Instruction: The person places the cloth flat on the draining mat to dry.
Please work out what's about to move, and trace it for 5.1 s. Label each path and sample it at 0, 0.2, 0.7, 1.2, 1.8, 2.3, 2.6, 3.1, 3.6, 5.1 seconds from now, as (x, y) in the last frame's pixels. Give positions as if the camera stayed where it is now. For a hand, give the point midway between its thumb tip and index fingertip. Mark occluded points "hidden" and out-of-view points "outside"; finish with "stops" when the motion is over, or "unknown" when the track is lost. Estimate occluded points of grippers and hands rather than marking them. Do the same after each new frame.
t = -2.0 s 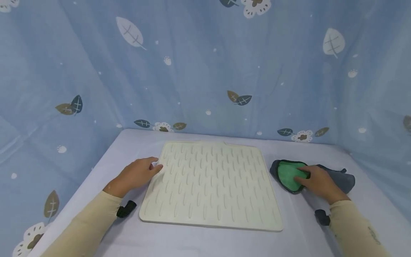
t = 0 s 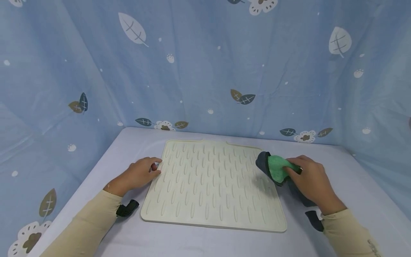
green and gray cloth: (287, 172) (284, 170) (274, 169) (260, 168) (239, 163) (218, 174) (220, 180) stops
right hand: (286, 166) (283, 164) (273, 163) (259, 162) (237, 157) (210, 167) (204, 175) (202, 184) (203, 186) (241, 179)

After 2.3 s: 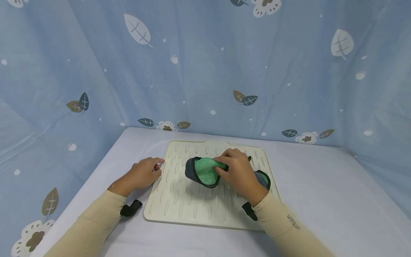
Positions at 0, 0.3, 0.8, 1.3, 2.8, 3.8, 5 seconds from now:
left hand: (160, 167) (160, 167) (161, 167) (161, 167) (161, 167) (183, 180) (182, 177)
right hand: (213, 167) (207, 175) (205, 184) (206, 186) (243, 179) (241, 189) (241, 187)

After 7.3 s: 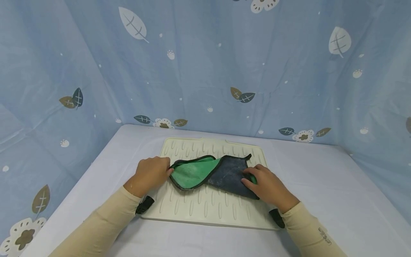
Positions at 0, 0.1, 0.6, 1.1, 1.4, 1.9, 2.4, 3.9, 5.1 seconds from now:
left hand: (167, 173) (167, 174) (167, 180) (167, 175) (165, 174) (163, 173) (166, 171) (179, 182) (164, 188)
right hand: (242, 179) (243, 179) (240, 179) (242, 170) (244, 171) (246, 174) (245, 175) (244, 179) (252, 159)

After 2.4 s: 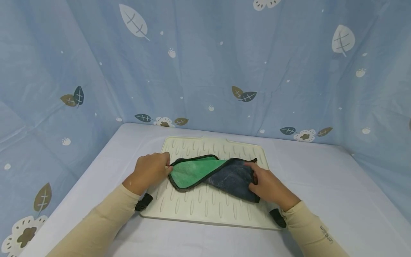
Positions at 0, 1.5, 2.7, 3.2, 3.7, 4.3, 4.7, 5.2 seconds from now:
left hand: (167, 170) (180, 181) (164, 187) (164, 187) (164, 189) (176, 187) (178, 185) (174, 190)
right hand: (246, 175) (244, 179) (253, 159) (245, 170) (241, 185) (238, 181) (245, 184) (241, 199)

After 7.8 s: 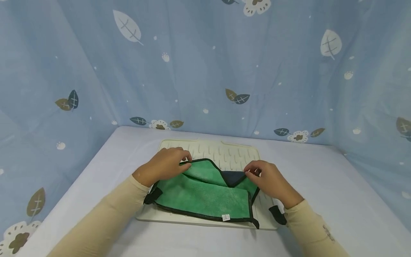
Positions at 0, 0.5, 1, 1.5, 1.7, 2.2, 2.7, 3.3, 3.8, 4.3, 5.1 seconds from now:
green and gray cloth: (208, 191) (207, 190) (207, 189) (208, 189) (208, 188) (208, 186) (208, 183) (209, 181) (209, 180) (209, 180) (207, 183)
left hand: (189, 166) (188, 167) (191, 169) (190, 171) (189, 170) (186, 163) (181, 159) (178, 154) (176, 151) (176, 151) (173, 163)
right hand: (245, 175) (249, 175) (250, 181) (252, 181) (254, 177) (255, 173) (258, 169) (259, 164) (261, 159) (258, 159) (254, 163)

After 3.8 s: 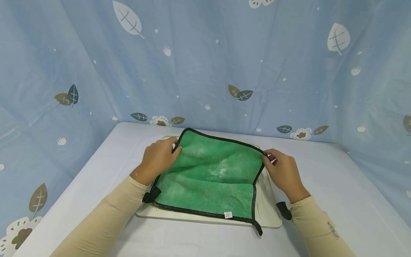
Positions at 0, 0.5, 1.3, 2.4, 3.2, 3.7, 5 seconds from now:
left hand: (178, 148) (177, 148) (174, 160) (177, 147) (173, 152) (173, 157) (173, 157)
right hand: (263, 156) (261, 157) (256, 161) (253, 159) (246, 162) stops

